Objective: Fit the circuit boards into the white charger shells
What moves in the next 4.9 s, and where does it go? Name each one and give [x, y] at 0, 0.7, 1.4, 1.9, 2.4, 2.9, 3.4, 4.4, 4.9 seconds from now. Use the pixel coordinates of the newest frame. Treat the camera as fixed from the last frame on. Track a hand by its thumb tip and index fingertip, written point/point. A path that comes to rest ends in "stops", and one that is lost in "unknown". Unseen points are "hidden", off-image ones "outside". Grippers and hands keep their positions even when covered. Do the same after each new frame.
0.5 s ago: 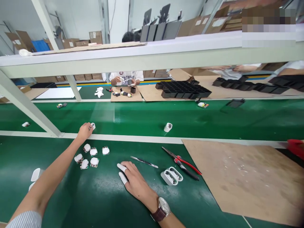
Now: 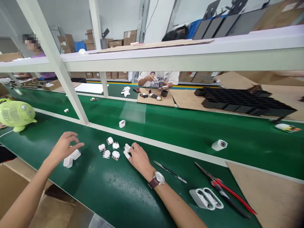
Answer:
white charger shell: [76, 155] [125, 168] [128, 173] [124, 171] [123, 170] [126, 170] [124, 168] [146, 121] [173, 139]
white-capped circuit board: [127, 148] [138, 165] [138, 171] [130, 174] [129, 175] [130, 175] [129, 172] hidden hidden
left hand: [84, 145]/[78, 144] [133, 182]/[129, 165] [133, 181]/[138, 166] [132, 176]/[130, 168] [132, 175]/[130, 169] [133, 177]/[131, 170] [128, 177]/[127, 169] [138, 129]/[139, 125] [117, 122]/[114, 113]
right hand: [127, 151]/[127, 152] [142, 169]/[140, 157] [141, 177]/[141, 165] [134, 182]/[131, 170] [134, 182]/[131, 173] [130, 182]/[130, 169] [131, 178]/[127, 172] [142, 174]/[136, 165] [141, 175]/[136, 165]

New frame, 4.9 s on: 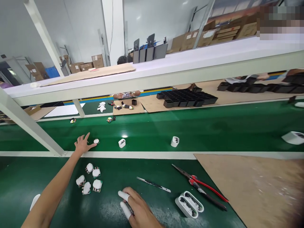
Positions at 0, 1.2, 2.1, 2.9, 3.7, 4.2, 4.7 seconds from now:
white charger shell: [32, 222] [32, 222] [111, 202] [109, 208] stops
white-capped circuit board: [96, 141] [115, 199] [119, 202] [102, 213] [103, 211] [103, 212] hidden
left hand: [95, 143]/[90, 134] outside/[20, 225] [111, 211]/[115, 192] [113, 213]/[112, 189] [113, 220]/[112, 187] [112, 220]/[112, 186] [111, 214]/[115, 218]
right hand: [125, 203]/[117, 192] [123, 196]/[117, 194] [131, 207]/[124, 192] [122, 215]/[115, 213] [114, 219]/[107, 209] [115, 218]/[110, 209] [124, 196]/[119, 186]

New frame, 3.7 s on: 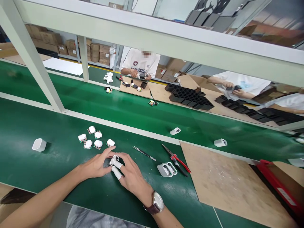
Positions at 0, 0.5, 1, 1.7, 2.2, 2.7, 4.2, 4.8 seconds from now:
white charger shell: [114, 161] [115, 161] [116, 160] [108, 108] [112, 112] stops
white charger shell: [39, 145] [39, 145] [39, 145] [39, 145] [39, 145] [102, 158] [108, 163] [109, 162]
white-capped circuit board: [110, 143] [110, 143] [110, 143] [110, 143] [109, 142] [116, 150] [113, 164] [112, 164]
left hand: [111, 168]/[116, 147] [111, 168]/[116, 146] [112, 165]/[115, 167] [105, 113]/[101, 112] [57, 134]/[52, 121] [99, 162]/[104, 152] [113, 166]/[112, 157] [115, 169]/[112, 158]
right hand: [116, 168]/[111, 160] [116, 167]/[112, 161] [125, 155]/[122, 147] [124, 156]/[121, 149] [116, 149]/[109, 144] [119, 155]/[116, 148] [118, 169]/[114, 159] [122, 170]/[114, 166]

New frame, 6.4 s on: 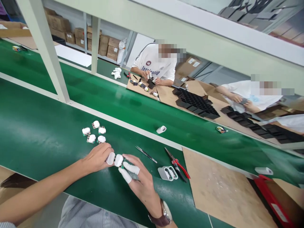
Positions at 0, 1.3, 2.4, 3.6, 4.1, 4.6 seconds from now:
white-capped circuit board: [50, 83] [50, 83] [50, 83] [112, 111] [114, 136] [114, 136]
left hand: [115, 160]/[113, 154] [116, 160]/[115, 155] [116, 160]/[115, 155] [115, 112]/[116, 109] [114, 145]/[117, 140] [112, 161]/[119, 160]
right hand: [124, 168]/[124, 163] [119, 168]/[115, 161] [120, 167]/[116, 161] [112, 162]/[111, 158] [117, 161]/[118, 152] [125, 156]/[121, 147]

